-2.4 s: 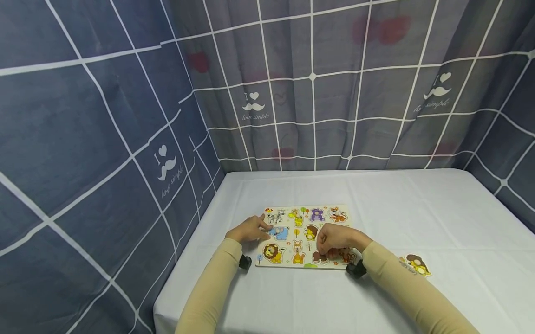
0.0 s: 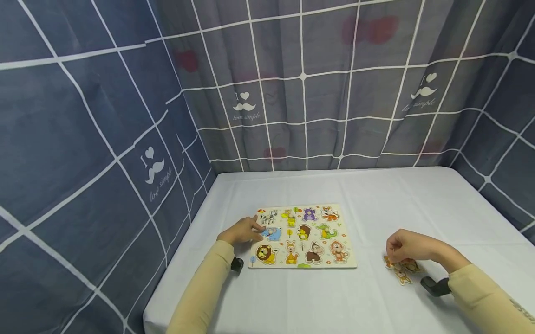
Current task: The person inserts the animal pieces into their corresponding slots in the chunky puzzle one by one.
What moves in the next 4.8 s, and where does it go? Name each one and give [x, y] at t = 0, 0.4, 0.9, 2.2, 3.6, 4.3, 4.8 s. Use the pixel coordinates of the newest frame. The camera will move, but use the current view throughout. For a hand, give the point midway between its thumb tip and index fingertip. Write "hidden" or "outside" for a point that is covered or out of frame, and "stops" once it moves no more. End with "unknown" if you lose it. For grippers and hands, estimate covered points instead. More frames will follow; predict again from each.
brown and yellow hedgehog puzzle piece: [410, 264] [410, 264] [410, 264] [408, 263] [394, 253] [382, 250] [370, 245]
right hand: [393, 264] [404, 261] [409, 265] [408, 265] [394, 253] [381, 248] [368, 244]

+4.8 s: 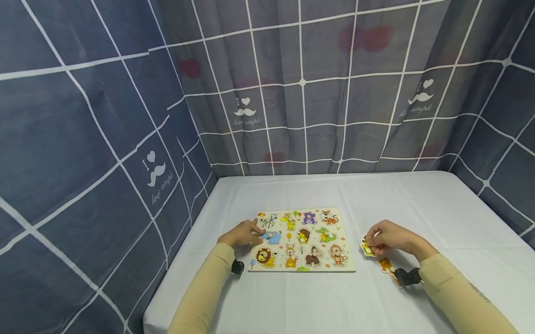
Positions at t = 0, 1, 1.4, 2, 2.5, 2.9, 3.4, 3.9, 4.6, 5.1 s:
brown and yellow hedgehog puzzle piece: [369, 248] [348, 241] [340, 238] [329, 236] [324, 237] [320, 236] [313, 236] [308, 236] [303, 237] [303, 237]
right hand: [367, 247] [348, 241] [339, 238] [329, 235] [324, 235] [319, 235] [312, 234] [308, 234] [303, 235] [301, 235]

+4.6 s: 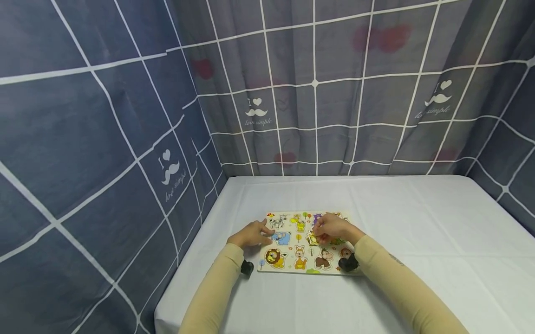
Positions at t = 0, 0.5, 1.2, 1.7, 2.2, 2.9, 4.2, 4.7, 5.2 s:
right hand: [313, 236] [311, 237] [310, 238] [311, 239] [311, 239] [317, 242] [348, 247] [365, 253] [380, 260]

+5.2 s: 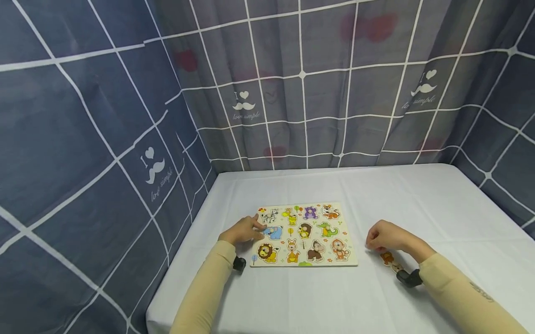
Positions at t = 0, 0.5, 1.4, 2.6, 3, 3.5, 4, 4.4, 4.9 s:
right hand: [370, 251] [381, 258] [395, 264] [394, 268] [394, 268] [391, 266] [387, 264] [386, 263] [381, 262]

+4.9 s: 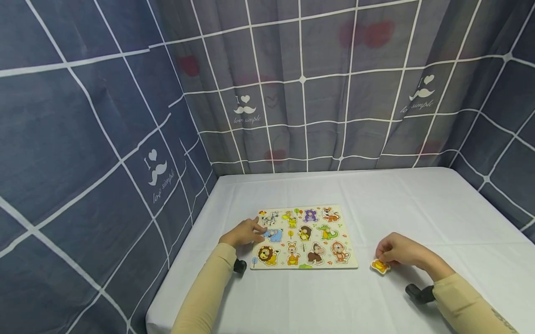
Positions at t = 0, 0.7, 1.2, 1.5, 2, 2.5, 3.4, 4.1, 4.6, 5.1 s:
orange kangaroo puzzle piece: [383, 264] [378, 262] [372, 261] [367, 259] [359, 255] [350, 253] [336, 249] [322, 248] [315, 250] [309, 251]
right hand: [381, 264] [374, 263] [368, 261] [363, 259] [355, 255] [346, 252] [331, 248] [319, 247] [311, 248] [304, 249]

